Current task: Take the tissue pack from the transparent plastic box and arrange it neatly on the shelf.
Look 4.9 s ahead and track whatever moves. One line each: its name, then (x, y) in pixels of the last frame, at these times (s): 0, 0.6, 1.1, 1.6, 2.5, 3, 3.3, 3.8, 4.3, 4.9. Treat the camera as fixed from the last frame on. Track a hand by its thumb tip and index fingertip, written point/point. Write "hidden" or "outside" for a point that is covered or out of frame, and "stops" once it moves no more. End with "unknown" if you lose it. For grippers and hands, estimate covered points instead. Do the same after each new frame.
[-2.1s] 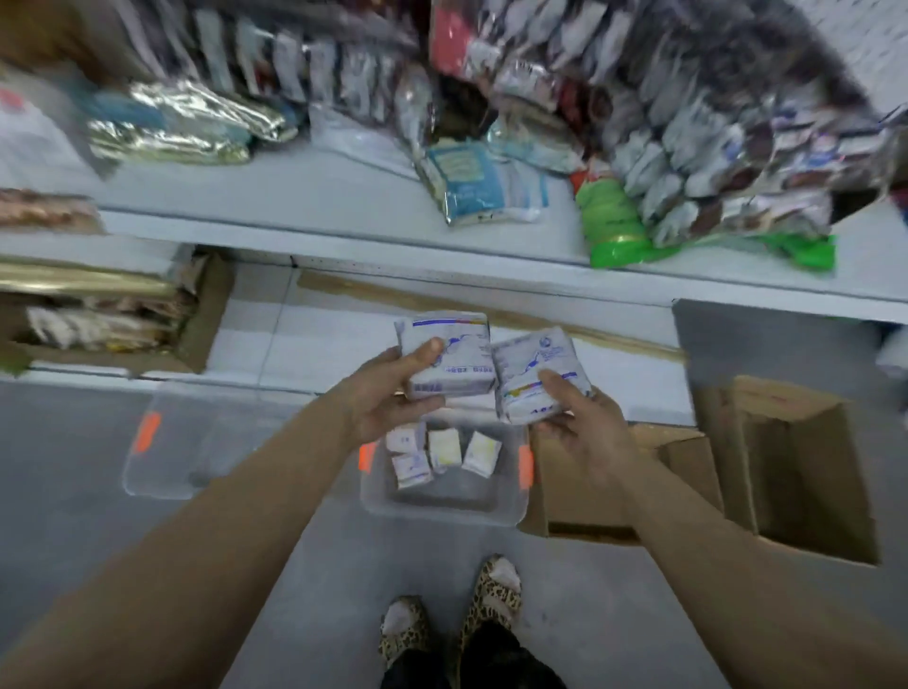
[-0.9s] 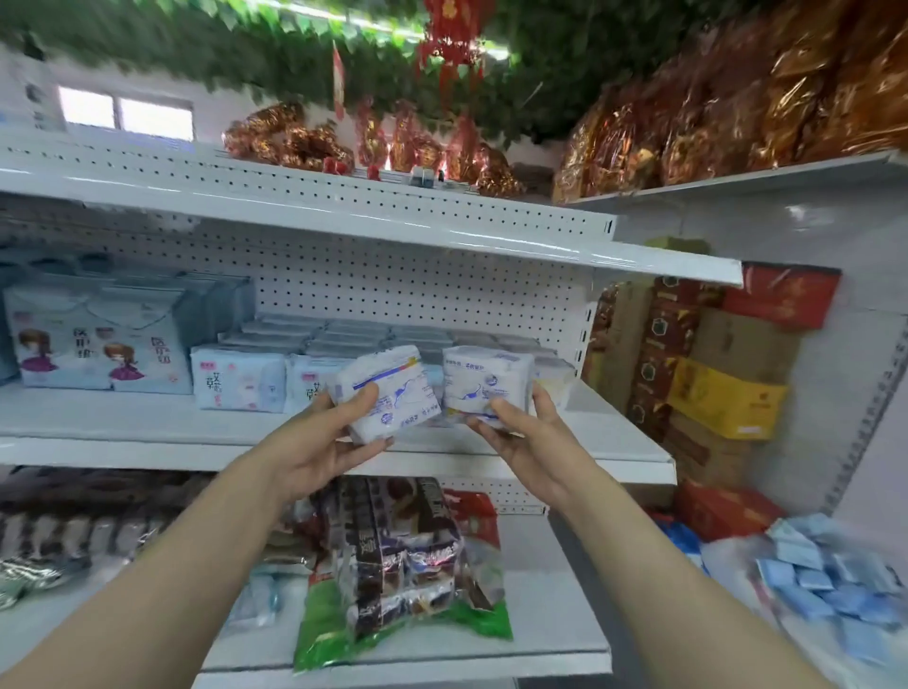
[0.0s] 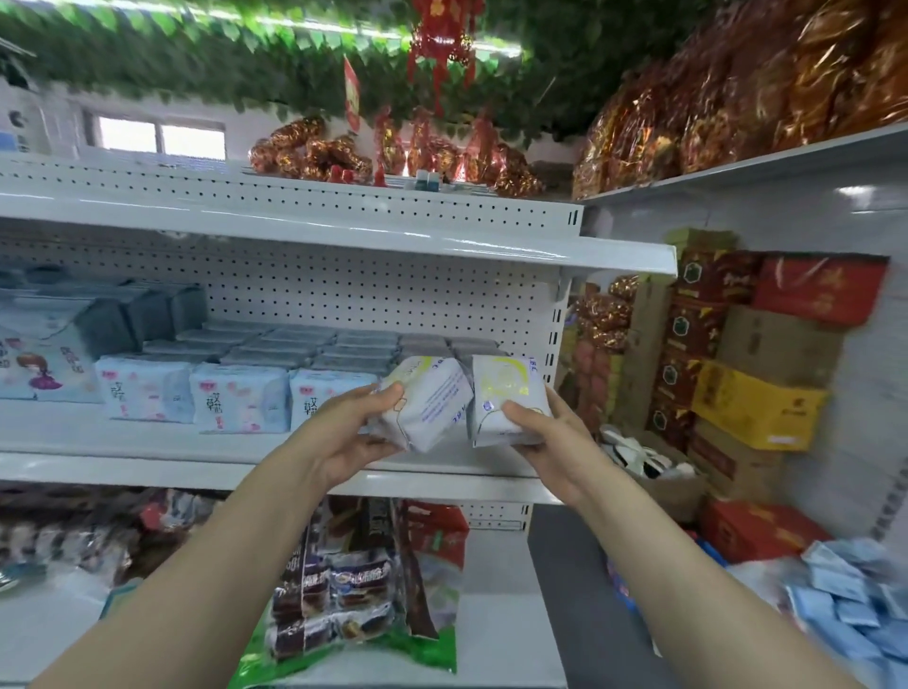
white and yellow tissue pack: (423, 402) (448, 396) (450, 389) (456, 371) (444, 367) (440, 406) (432, 411) (430, 410) (422, 408) (418, 406)
white and yellow tissue pack: (508, 399) (527, 395) (533, 389) (537, 377) (536, 381) (522, 407) (507, 419) (500, 416) (489, 415) (486, 413)
left hand: (405, 393)/(402, 391) (448, 408)/(436, 385) (454, 396)/(439, 346) (463, 368)/(435, 341) (449, 374)/(424, 345) (440, 422)/(432, 363) (431, 427)/(422, 379) (438, 426)/(428, 361) (433, 421)/(408, 379) (428, 419)/(414, 362)
right hand: (502, 412)/(519, 383) (523, 386)/(527, 378) (539, 393)/(545, 371) (547, 384)/(554, 370) (544, 388)/(549, 367) (532, 419)/(537, 385) (513, 429)/(519, 388) (506, 427)/(508, 385) (496, 426)/(493, 387) (494, 424)/(493, 385)

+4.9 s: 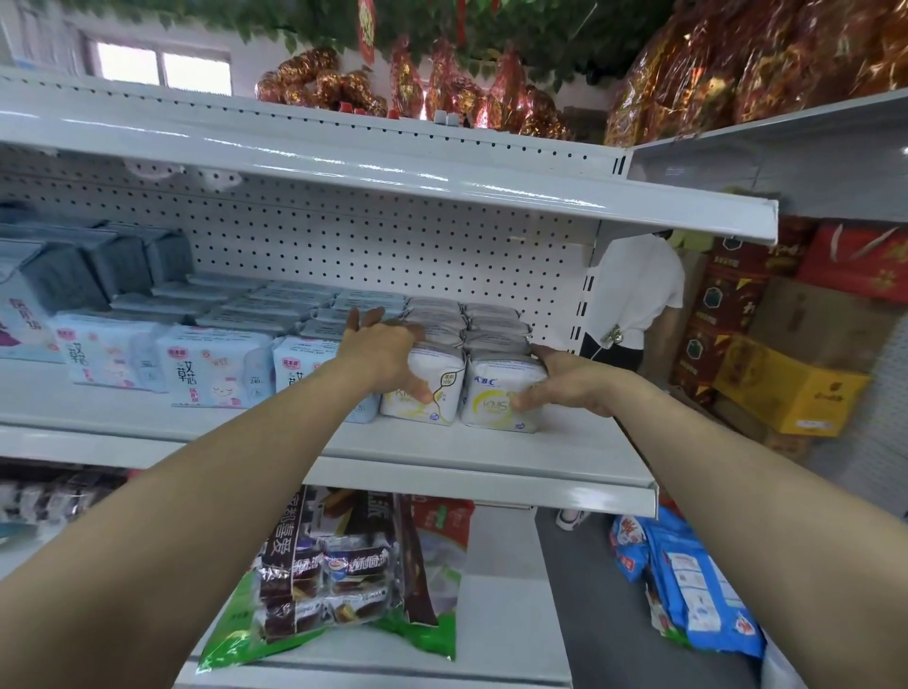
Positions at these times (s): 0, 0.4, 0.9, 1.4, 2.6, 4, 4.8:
left hand: (435, 401)/(423, 332) (436, 398)/(409, 329) (238, 394)/(232, 305) outside outside outside outside
right hand: (512, 411)/(513, 363) (513, 410)/(508, 353) (337, 407)/(371, 327) outside/(39, 450) outside outside outside

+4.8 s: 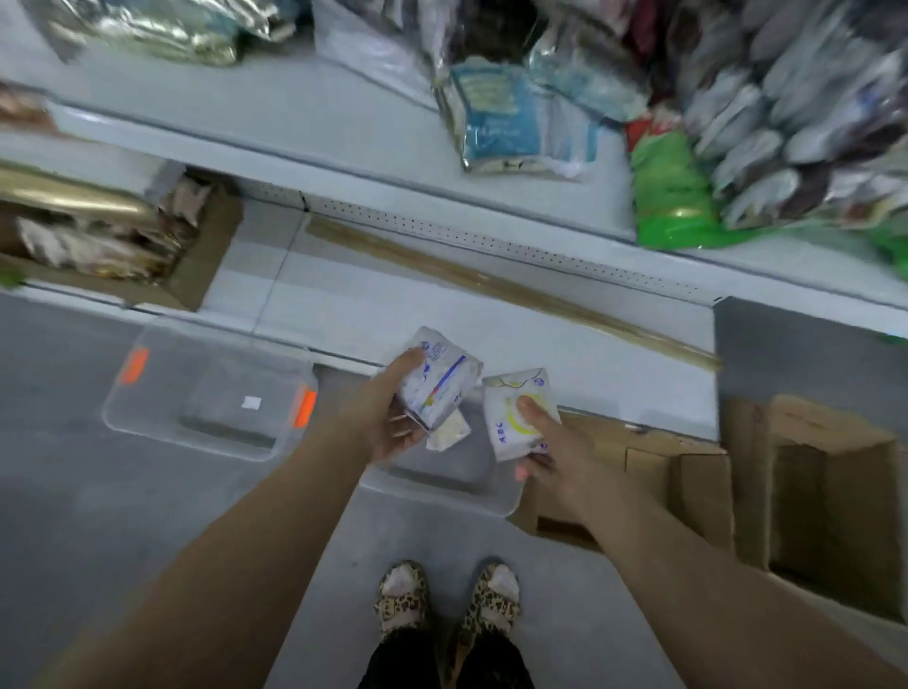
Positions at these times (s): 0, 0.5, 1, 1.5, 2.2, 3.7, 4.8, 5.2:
white and yellow tissue pack: (437, 378) (828, 146) hidden hidden hidden hidden outside outside
white and yellow tissue pack: (519, 413) outside hidden hidden hidden hidden hidden hidden
left hand: (430, 355)/(432, 380) (898, 81)/(806, 123) unknown
right hand: (515, 405)/(515, 418) outside unknown

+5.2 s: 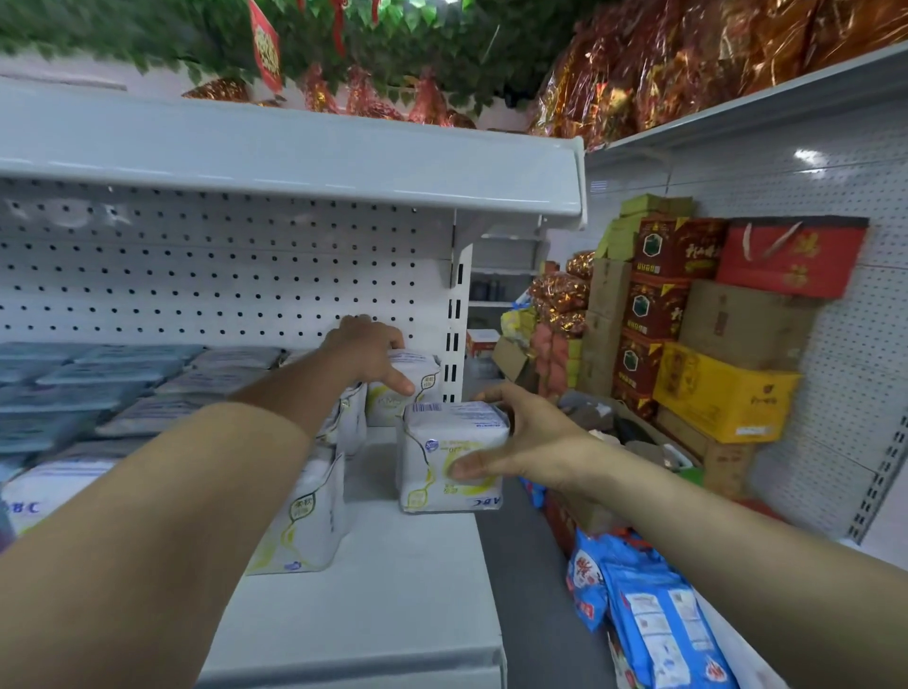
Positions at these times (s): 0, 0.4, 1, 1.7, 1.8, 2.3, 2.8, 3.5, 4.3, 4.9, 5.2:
white and yellow tissue pack: (404, 389) (408, 386) (403, 360) (403, 360) (403, 360) hidden hidden hidden hidden hidden hidden
white and yellow tissue pack: (453, 457) (444, 454) (402, 418) (389, 417) (389, 417) (389, 417) (389, 417) (389, 417) hidden hidden hidden
left hand: (416, 395)/(400, 354) (418, 394)/(396, 352) (344, 344)/(319, 314) (286, 393)/(262, 352) (260, 397)/(239, 352) outside unknown
right hand: (455, 477)/(469, 409) (451, 476)/(462, 404) (413, 433)/(425, 377) (397, 423)/(411, 358) (381, 417)/(401, 343) (209, 451)/(243, 329) outside unknown

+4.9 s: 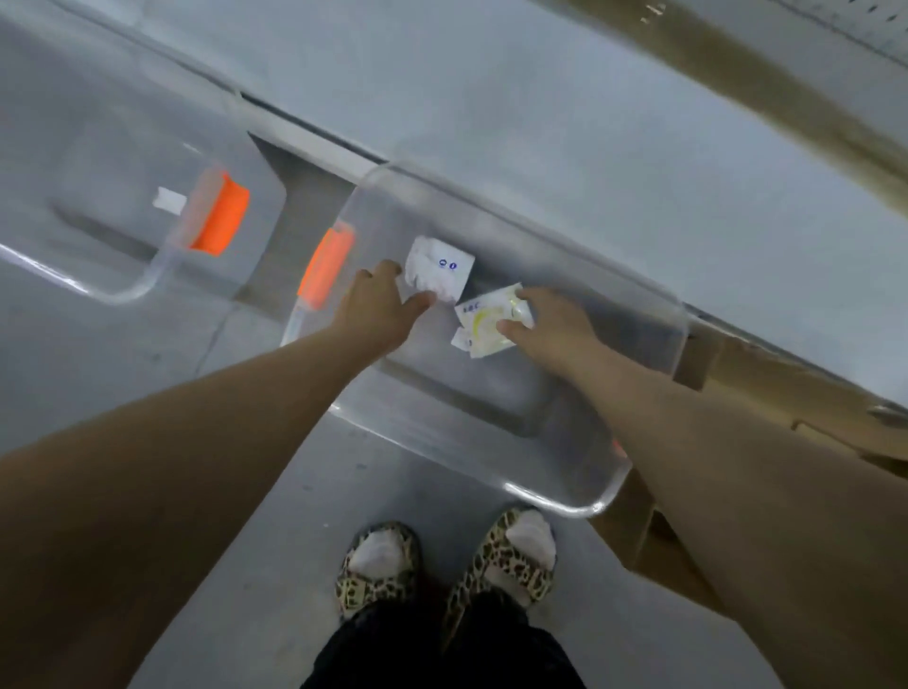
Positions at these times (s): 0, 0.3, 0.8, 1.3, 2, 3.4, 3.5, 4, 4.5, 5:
white and yellow tissue pack: (438, 270) (441, 269) (431, 303) (428, 334) hidden hidden hidden hidden hidden hidden
white and yellow tissue pack: (494, 320) (488, 323) (491, 358) (536, 387) hidden hidden hidden hidden hidden hidden
left hand: (429, 295)/(394, 269) (449, 273)/(409, 223) (426, 280)/(407, 304) (442, 317)/(382, 319) unknown
right hand: (498, 324)/(518, 293) (487, 329)/(513, 282) (482, 358)/(505, 372) (524, 375)/(530, 386) unknown

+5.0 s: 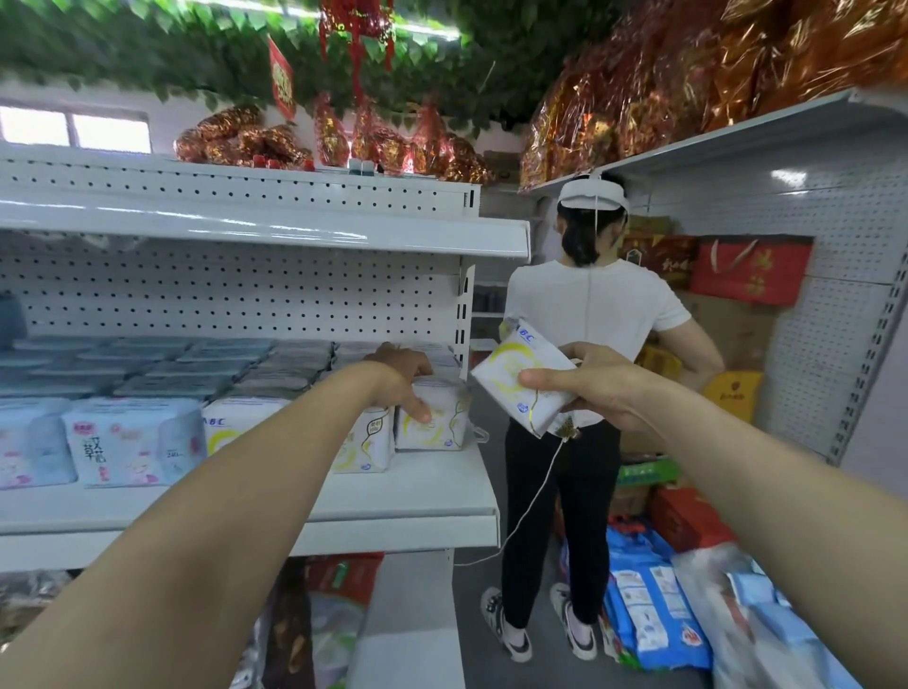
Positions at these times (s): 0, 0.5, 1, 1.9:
white and yellow tissue pack: (431, 413) (429, 404) (414, 403) (425, 384)
white and yellow tissue pack: (526, 376) (526, 375) (468, 412) (429, 430)
left hand: (431, 420)/(428, 373) (425, 410)/(425, 367) (425, 405)/(421, 371) (368, 422)/(365, 382)
right hand: (520, 381)/(536, 366) (523, 385)/(534, 356) (469, 427)/(470, 378) (432, 444)/(449, 369)

